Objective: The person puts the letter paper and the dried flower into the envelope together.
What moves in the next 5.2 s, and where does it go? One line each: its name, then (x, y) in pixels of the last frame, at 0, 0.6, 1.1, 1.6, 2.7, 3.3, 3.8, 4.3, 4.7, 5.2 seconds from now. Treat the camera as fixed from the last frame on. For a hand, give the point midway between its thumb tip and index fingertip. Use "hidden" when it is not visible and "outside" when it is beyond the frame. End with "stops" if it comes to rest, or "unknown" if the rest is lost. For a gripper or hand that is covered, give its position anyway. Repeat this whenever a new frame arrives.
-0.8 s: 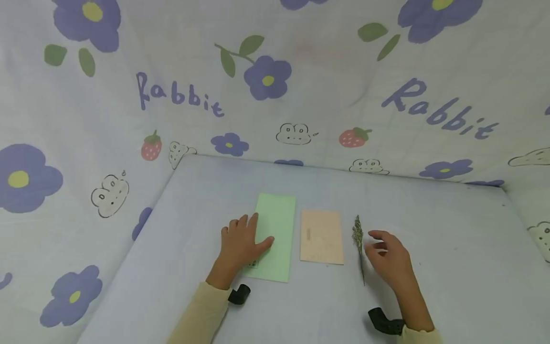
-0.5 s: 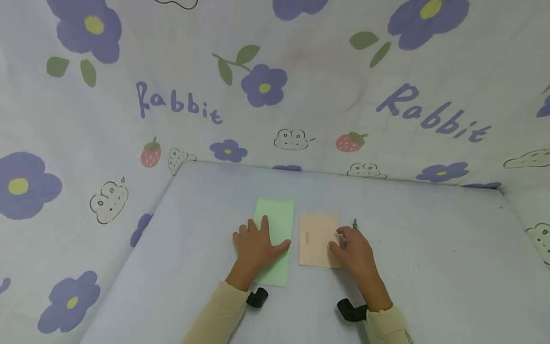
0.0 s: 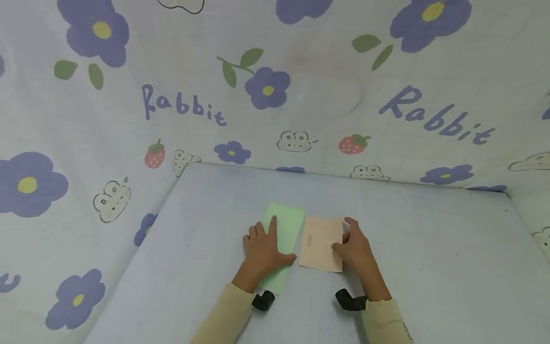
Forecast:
peach letter paper: (322, 245) (354, 210) (343, 210) (340, 214) (336, 222) (330, 227) (325, 230) (318, 235) (309, 239) (308, 241)
left hand: (289, 230) (290, 236) (293, 241) (289, 240) (290, 243) (293, 243) stops
right hand: (338, 226) (357, 216) (347, 216) (343, 222) (358, 212) (354, 216) (350, 219) (343, 223) (336, 226) (335, 228)

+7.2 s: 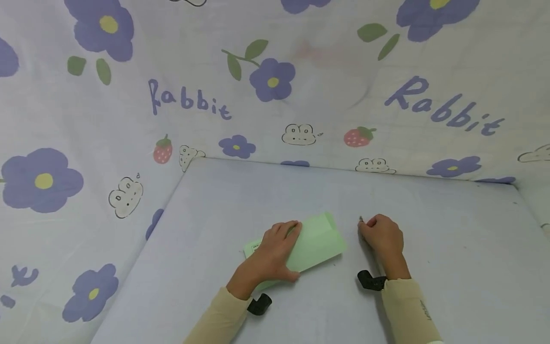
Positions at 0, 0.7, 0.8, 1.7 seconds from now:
dried flower sprig: (366, 245) (379, 218) (377, 214) (365, 223)
right hand: (362, 223) (388, 196) (387, 198) (378, 205)

